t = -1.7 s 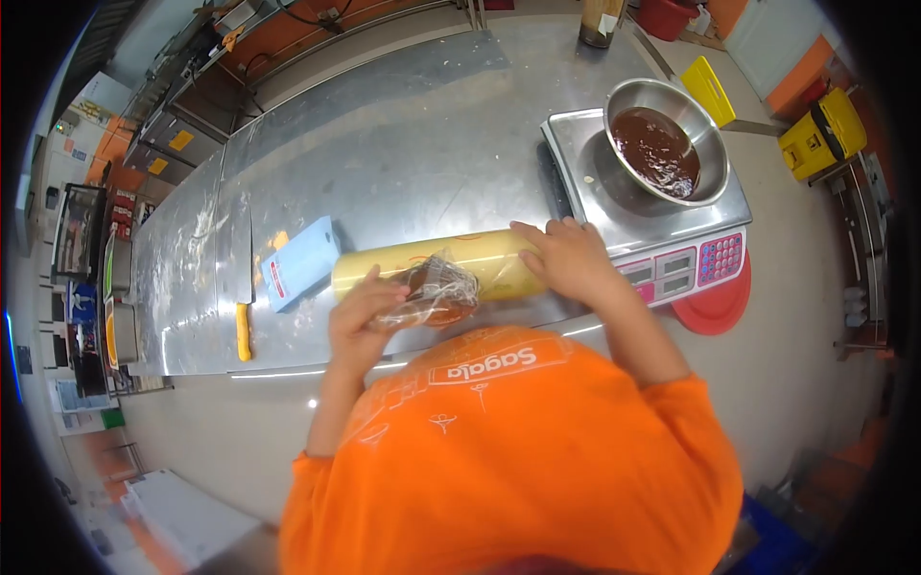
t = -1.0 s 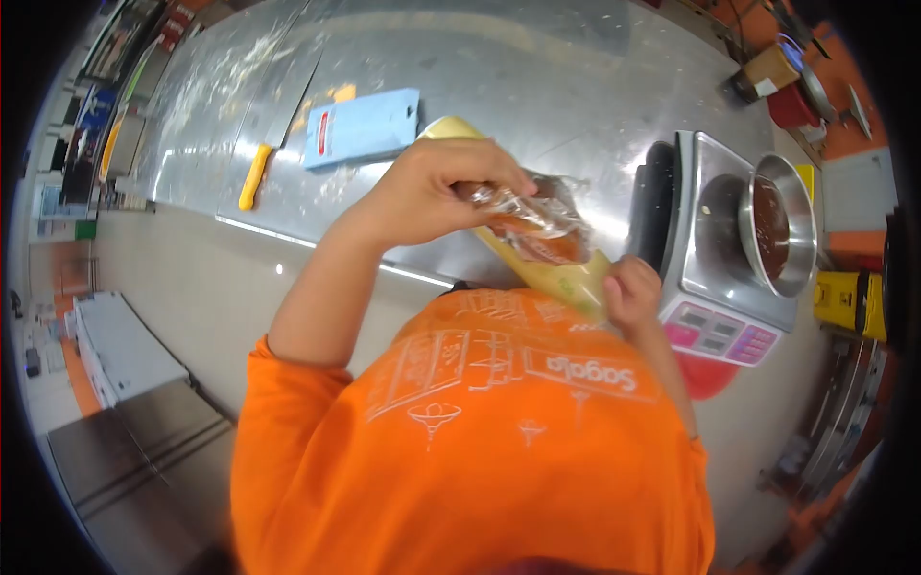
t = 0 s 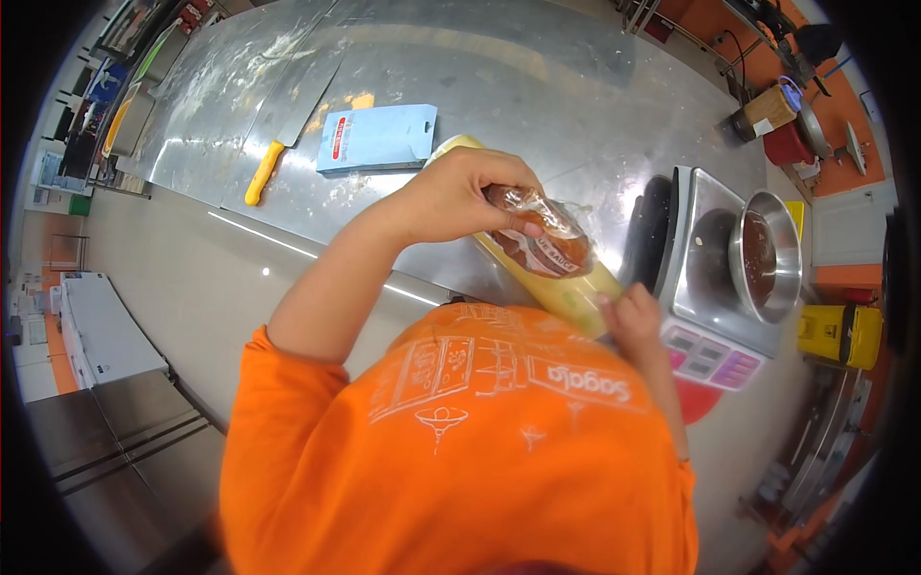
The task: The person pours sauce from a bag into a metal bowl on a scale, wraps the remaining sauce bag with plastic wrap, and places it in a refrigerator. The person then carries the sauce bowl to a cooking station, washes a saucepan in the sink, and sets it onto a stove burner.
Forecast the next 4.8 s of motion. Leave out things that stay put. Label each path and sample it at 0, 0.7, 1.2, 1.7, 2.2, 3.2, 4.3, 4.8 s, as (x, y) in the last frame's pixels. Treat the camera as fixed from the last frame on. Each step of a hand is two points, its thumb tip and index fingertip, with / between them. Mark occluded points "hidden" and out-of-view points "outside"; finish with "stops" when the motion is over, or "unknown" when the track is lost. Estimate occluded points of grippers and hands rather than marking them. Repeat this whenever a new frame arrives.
clear bag of brown sauce: (540, 233) (521, 216) (532, 248) (523, 256) (597, 172) hidden (449, 161) (468, 183)
yellow roll of plastic wrap: (527, 247) (555, 251) (572, 260) (571, 259) (571, 259) (527, 214) (440, 216) (440, 216)
left hand: (526, 237)/(542, 208) (502, 201)/(500, 183) (496, 240)/(511, 209) (487, 248)/(504, 223) (585, 139)/(579, 125) (523, 264)/(521, 234) (428, 132)/(438, 125) (432, 179)/(455, 150)
right hand: (601, 295)/(621, 314) (596, 320)/(606, 313) (599, 338)/(608, 332) (621, 386)/(623, 389) (648, 328)/(680, 319) (679, 282)/(664, 249) (513, 160)/(529, 120) (478, 185)/(483, 154)

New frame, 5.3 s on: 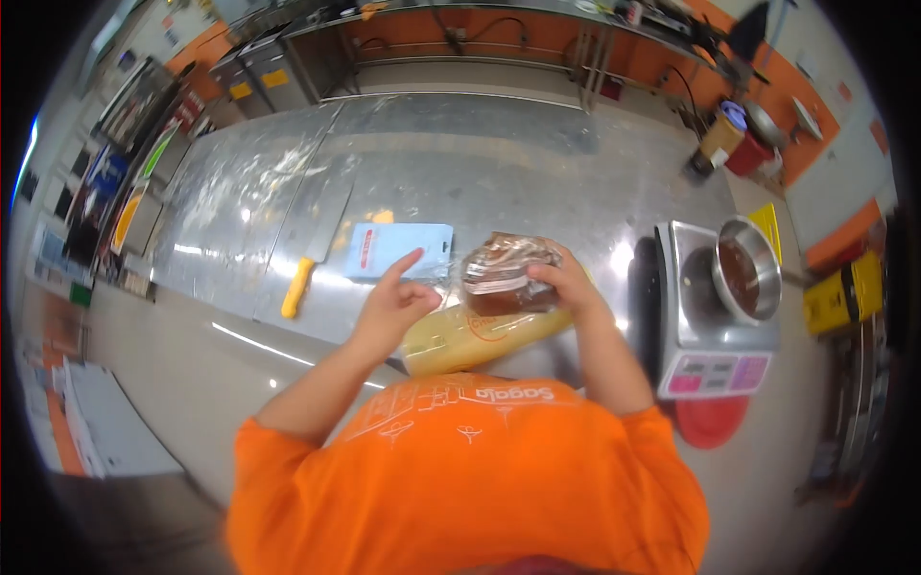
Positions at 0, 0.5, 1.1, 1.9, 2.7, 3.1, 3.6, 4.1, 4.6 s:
clear bag of brown sauce: (511, 275) (494, 270) (450, 254) (447, 225) (450, 219) (411, 245) (378, 202) (240, 267) (245, 353)
yellow roll of plastic wrap: (486, 331) (486, 331) (486, 331) (486, 331) (486, 331) (486, 331) (486, 331) (486, 331) (483, 256)
large knife with yellow handle: (317, 241) (317, 241) (316, 245) (586, 252) (510, 310) (575, 269) (534, 332) (619, 242) (613, 291)
left hand: (435, 303)/(426, 257) (454, 272)/(478, 262) (442, 263)/(458, 255) (431, 208)/(454, 222) (432, 212)/(455, 200) (363, 228)/(417, 231) (316, 201)/(371, 187) (180, 298)/(219, 248) (208, 381)/(231, 344)
right hand: (525, 274)/(514, 252) (515, 254)/(504, 242) (263, 300)/(274, 279) (505, 412)/(546, 350) (515, 379)/(516, 331) (585, 324)/(596, 280) (587, 424)/(586, 375) (627, 302)/(645, 277) (571, 222)/(565, 228)

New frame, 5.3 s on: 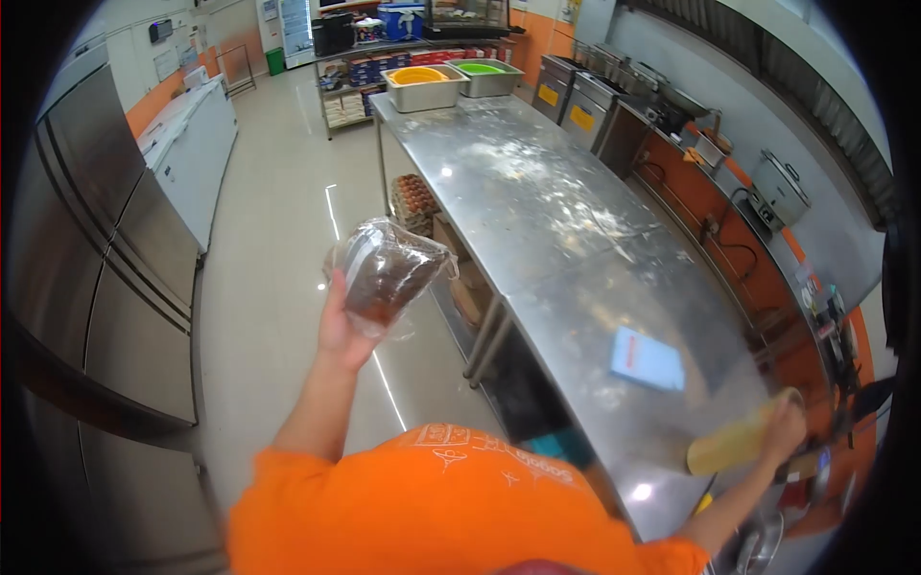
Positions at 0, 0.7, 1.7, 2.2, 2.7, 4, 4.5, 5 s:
clear bag of brown sauce: (386, 276) (260, 179) (175, 178) (162, 147) (161, 96) (68, 158) hidden hidden
yellow roll of plastic wrap: (741, 436) hidden hidden hidden hidden hidden hidden (624, 425)
steel refrigerator door: (101, 172) (101, 172) (101, 172) (81, 188) (83, 177) stops
steel refrigerator door: (40, 252) (40, 252) (40, 252) (40, 252) (40, 252) (36, 275) hidden hidden
left hand: (336, 268)/(377, 253) (233, 170)/(254, 166) (148, 165)/(143, 170) (90, 196)/(83, 213) (133, 163)/(142, 163) (100, 225)/(91, 243) (111, 237)/(97, 257) (114, 243)/(100, 267)
right hand: (785, 401)/(787, 410) (657, 220)/(667, 213) (179, 164)/(171, 178) (169, 135)/(158, 146) (172, 95)/(165, 94) (76, 148)/(71, 151) unknown

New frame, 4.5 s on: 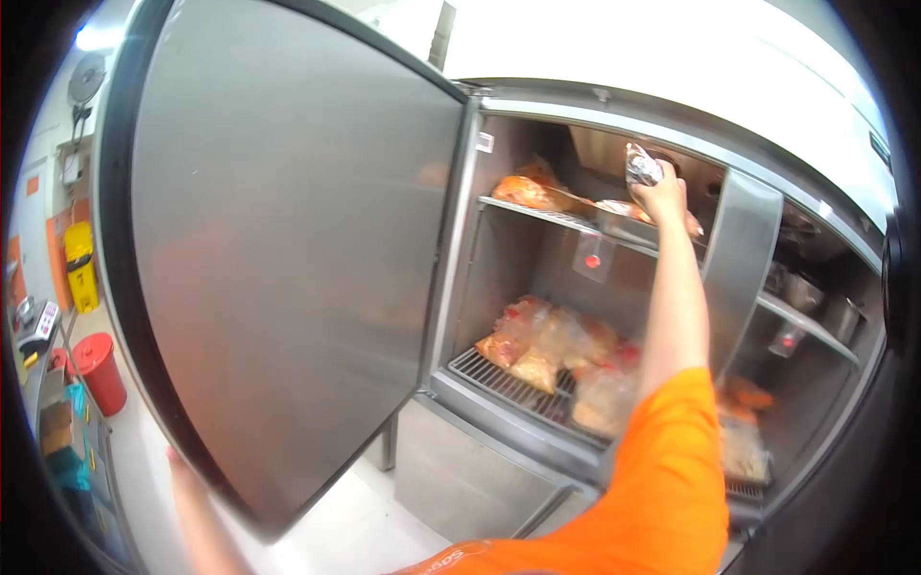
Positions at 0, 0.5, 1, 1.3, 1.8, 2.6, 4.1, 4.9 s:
clear bag of brown sauce: (643, 167) (619, 196) (619, 196) (619, 196) hidden hidden hidden hidden
steel refrigerator door: (288, 252) (258, 237) (286, 254) (398, 304) hidden hidden hidden hidden
left hand: (173, 447)/(192, 416) (158, 441)/(186, 413) (174, 466)/(205, 442) (437, 508)/(444, 479) (754, 509)/(747, 498) unknown
right hand: (635, 185)/(660, 162) (641, 167)/(655, 166) (661, 434)/(657, 427) (606, 556)/(599, 555) unknown

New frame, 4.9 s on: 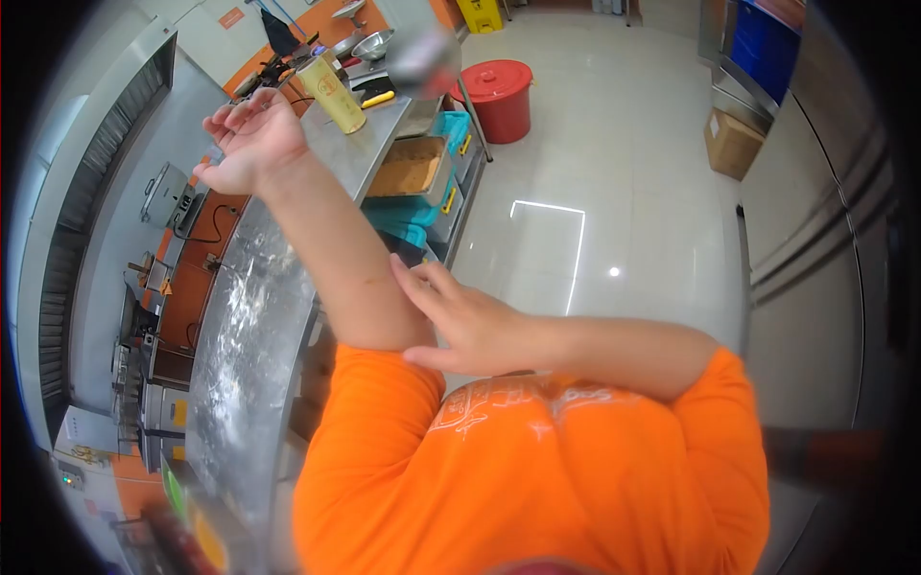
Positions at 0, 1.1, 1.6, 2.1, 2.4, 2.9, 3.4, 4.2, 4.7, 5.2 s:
metal bowl of brown sauce: (373, 46) (373, 46) (373, 47) (399, 19) outside outside outside (301, 51) (268, 87) (262, 101)
left hand: (193, 172)/(208, 120) (383, 40)/(378, 52) (377, 53)/(375, 55) (409, 20)/(402, 26) outside outside outside (308, 44)/(302, 50) (270, 80)/(264, 87) (259, 93)/(256, 101)
right hand: (416, 355)/(400, 255) outside (589, 73)/(592, 74) (594, 22)/(598, 24) outside (550, 13)/(553, 14) outside/(429, 1) (369, 40)/(371, 41) (281, 52)/(279, 54) (229, 95)/(231, 100)

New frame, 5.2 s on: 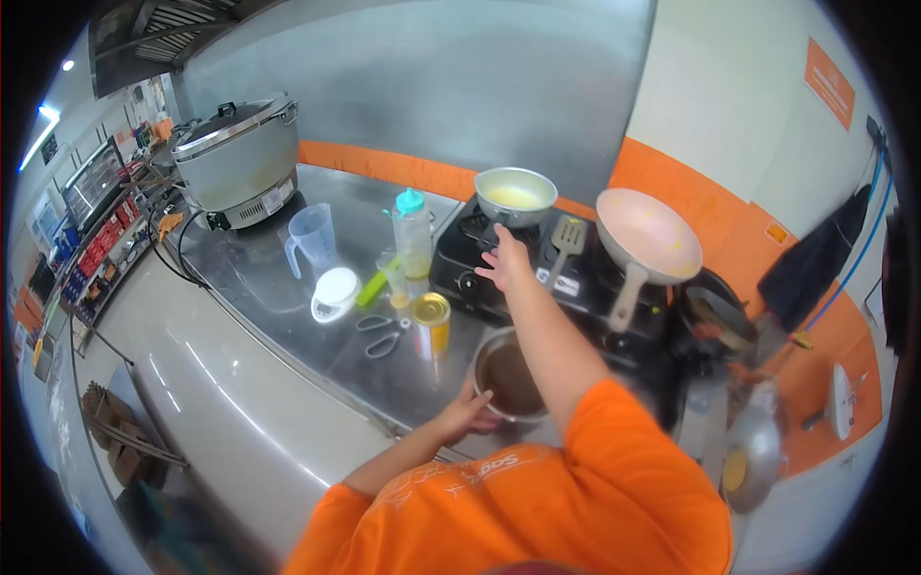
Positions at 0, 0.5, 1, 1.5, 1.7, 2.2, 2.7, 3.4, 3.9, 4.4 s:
saucepan with black handle: (515, 196) (519, 185) (743, 389) hidden hidden hidden hidden hidden hidden hidden
left hand: (491, 396)/(477, 374) (321, 373)/(337, 376) (494, 550)/(506, 556) (519, 537)/(522, 521) (590, 560)/(593, 546) unknown
right hand: (495, 224)/(494, 233) (493, 215)/(495, 219) outside unknown

